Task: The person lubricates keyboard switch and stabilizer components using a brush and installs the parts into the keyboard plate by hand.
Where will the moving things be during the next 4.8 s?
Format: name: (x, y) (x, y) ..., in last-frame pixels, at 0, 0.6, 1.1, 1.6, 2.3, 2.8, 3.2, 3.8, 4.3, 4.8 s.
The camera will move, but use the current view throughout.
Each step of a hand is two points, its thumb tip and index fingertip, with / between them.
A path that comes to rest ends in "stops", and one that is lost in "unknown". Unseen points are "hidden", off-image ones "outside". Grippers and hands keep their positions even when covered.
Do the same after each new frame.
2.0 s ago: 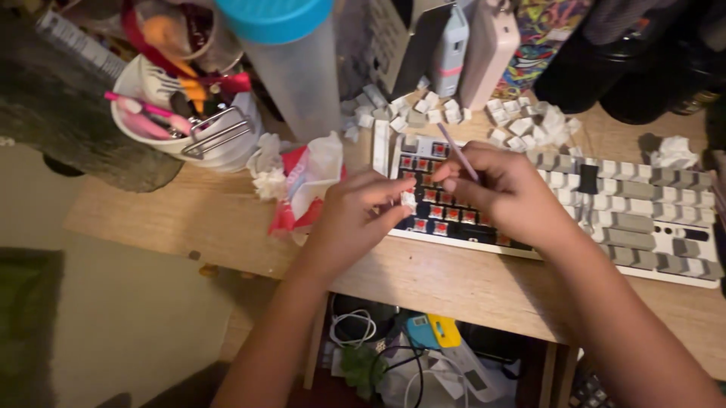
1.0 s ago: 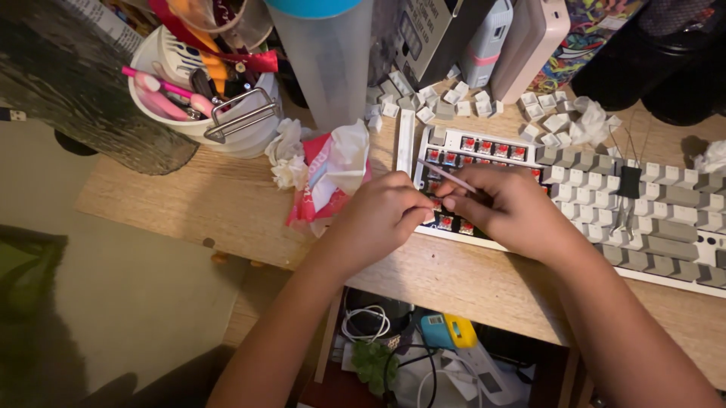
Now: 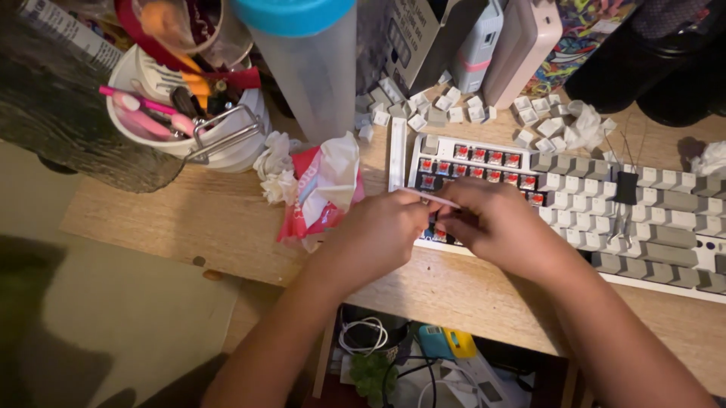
thin purple brush: (436, 198) (445, 195) (479, 180) (457, 205) (620, 145) (676, 179) (673, 187) (661, 214) stops
black wire keycap and switch puller: (626, 188) (626, 188) (626, 188) (626, 188) hidden hidden hidden (507, 160) (469, 180) (463, 197)
left hand: (416, 225)/(426, 218) (410, 240)/(415, 231) (429, 181)/(411, 179) (439, 158)/(425, 158) (525, 187)/(513, 178) (636, 182)/(618, 167) (637, 184)/(608, 175) (487, 161)/(494, 142) (463, 197)/(464, 157) (451, 219)/(456, 174)
right hand: (442, 228)/(436, 213) (454, 223)/(441, 206) (462, 191)/(459, 188) (433, 222)/(430, 219) (608, 182)/(617, 164) (663, 209)/(682, 186) (657, 199)/(671, 182) (497, 189)/(492, 168) (460, 207)/(453, 176) (458, 222)/(447, 197)

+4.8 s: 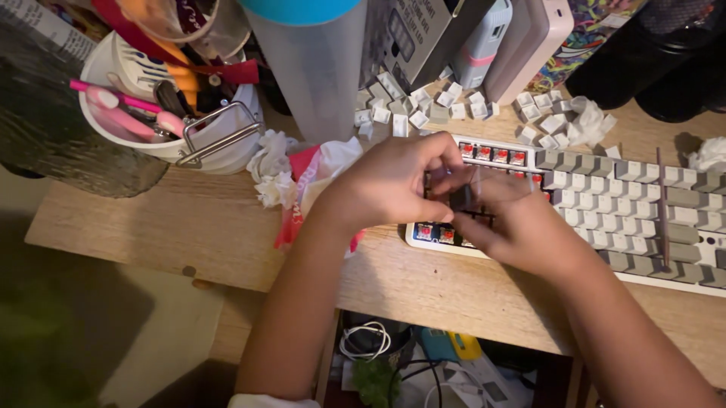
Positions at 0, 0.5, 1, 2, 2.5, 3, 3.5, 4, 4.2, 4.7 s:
black wire keycap and switch puller: (461, 197) (463, 196) (462, 195) (473, 191) (467, 197) (464, 207) (464, 197) (454, 212) (448, 223) (462, 199)
left hand: (448, 221)/(452, 173) (430, 225)/(434, 188) (425, 207)/(430, 189) (429, 212)/(428, 191) (427, 208)/(431, 193) (429, 207)/(431, 191) (427, 207)/(430, 189) (428, 204)/(431, 187) (422, 204)/(431, 191) (429, 202)/(432, 185)
right hand: (455, 223)/(443, 196) (451, 225)/(449, 204) (452, 219)/(446, 200) (463, 213)/(457, 194) (456, 221)/(447, 205) (450, 226)/(446, 211) (450, 219)/(449, 206) (445, 226)/(444, 213) (447, 236)/(438, 214) (450, 221)/(447, 205)

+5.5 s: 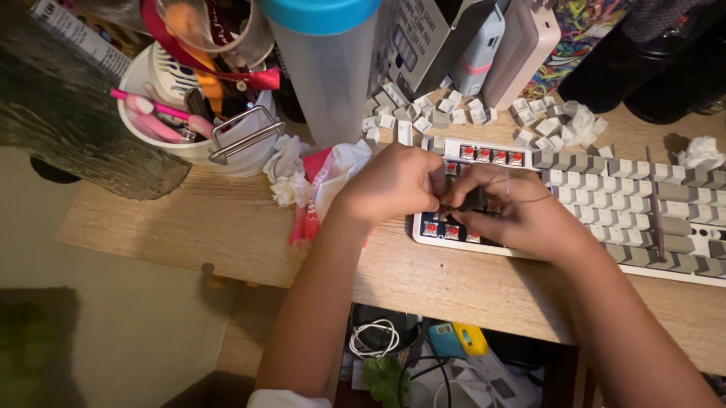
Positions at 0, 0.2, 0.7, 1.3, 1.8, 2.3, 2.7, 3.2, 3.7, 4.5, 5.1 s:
black wire keycap and switch puller: (473, 196) (467, 198) (461, 208) (460, 199) (465, 188) (453, 211) (455, 205) (472, 196) (471, 192) (456, 221) (529, 153)
left hand: (432, 207)/(433, 191) (434, 205)/(435, 187) (433, 208)/(436, 190) (431, 206)/(440, 185) (434, 202)/(436, 181) (437, 201)/(435, 180) (440, 201)/(435, 179) (435, 207)/(435, 187) (430, 205)/(432, 187) (426, 202)/(431, 192) (481, 202)/(473, 172)
right hand: (459, 222)/(453, 209) (454, 222)/(453, 208) (450, 227)/(447, 211) (451, 222)/(448, 203) (453, 211)/(450, 200) (453, 228)/(442, 206) (449, 220)/(444, 207) (460, 221)/(454, 207) (461, 216)/(452, 200) (451, 234)/(446, 216) (503, 179)/(511, 157)

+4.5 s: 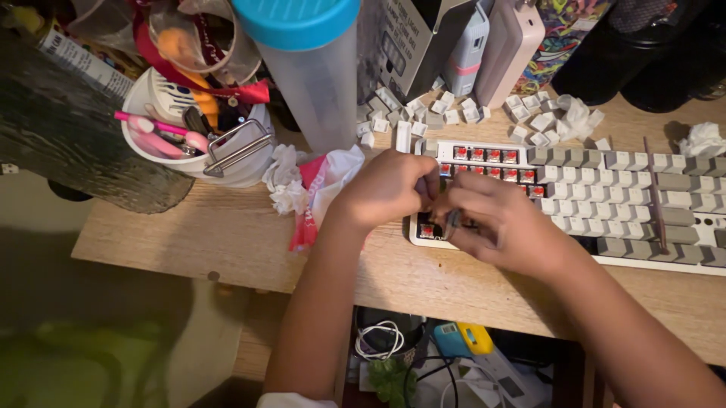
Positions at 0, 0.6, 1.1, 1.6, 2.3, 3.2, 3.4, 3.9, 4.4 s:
thin purple brush: (656, 196) (656, 196) (656, 196) (594, 187) (500, 173) (471, 197) (503, 165) (488, 174) (485, 190)
black wire keycap and switch puller: (454, 220) (525, 150) (665, 134) (632, 177) stops
red and white keyboard switch: hidden hidden hidden (626, 164) (449, 148) hidden hidden hidden hidden
left hand: (424, 202)/(430, 192) (478, 200)/(469, 171) (553, 168)/(549, 164) (617, 158)/(620, 153) (444, 147)/(451, 140) (446, 168)/(444, 161) (446, 170)/(444, 163) stops
right hand: (450, 233)/(443, 215) (500, 176)/(507, 155) (636, 154)/(639, 140) (631, 197)/(644, 194) (496, 182)/(483, 177) (457, 218)/(449, 212) (477, 189)/(475, 185) (464, 197)/(458, 192) (463, 206)/(460, 206)

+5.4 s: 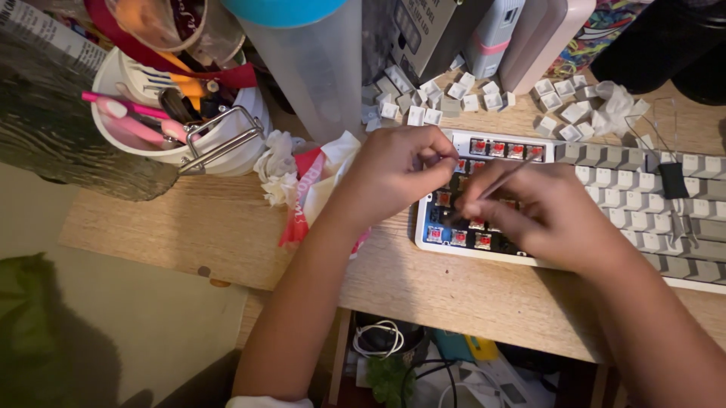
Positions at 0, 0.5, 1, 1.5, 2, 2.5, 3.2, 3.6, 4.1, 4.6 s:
thin purple brush: (491, 188) (499, 181) (483, 183) (487, 181) (480, 194) (508, 182) (487, 194) (524, 160) (510, 172) (491, 192)
right hand: (470, 207)/(466, 205) (476, 197)/(474, 194) (461, 211)/(457, 201) (471, 199)/(466, 194) (468, 211)/(464, 210) (472, 200)/(468, 198) (463, 220)/(459, 216) (493, 178)/(492, 175) (490, 198)/(483, 193) (474, 213)/(469, 209)

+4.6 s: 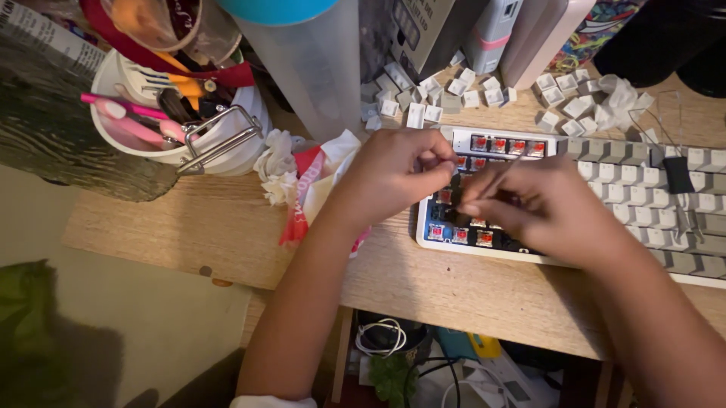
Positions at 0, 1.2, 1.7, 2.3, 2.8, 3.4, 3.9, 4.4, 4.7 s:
thin purple brush: (490, 187) (474, 188) (486, 188) outside outside outside outside outside outside
red and white keyboard switch: hidden hidden hidden (611, 62) (674, 120) (674, 144) (677, 131) (682, 145) (680, 144)
left hand: (450, 174)/(448, 164) (448, 165)/(442, 161) (449, 169)/(445, 161) (580, 91)/(608, 49) (657, 136)/(684, 103) (659, 151)/(658, 131) (672, 154)/(693, 106) (674, 163)/(698, 124) (673, 161)/(691, 126)
right hand: (473, 208)/(469, 204) (463, 208)/(453, 204) (468, 218)/(461, 212) outside outside outside outside outside outside

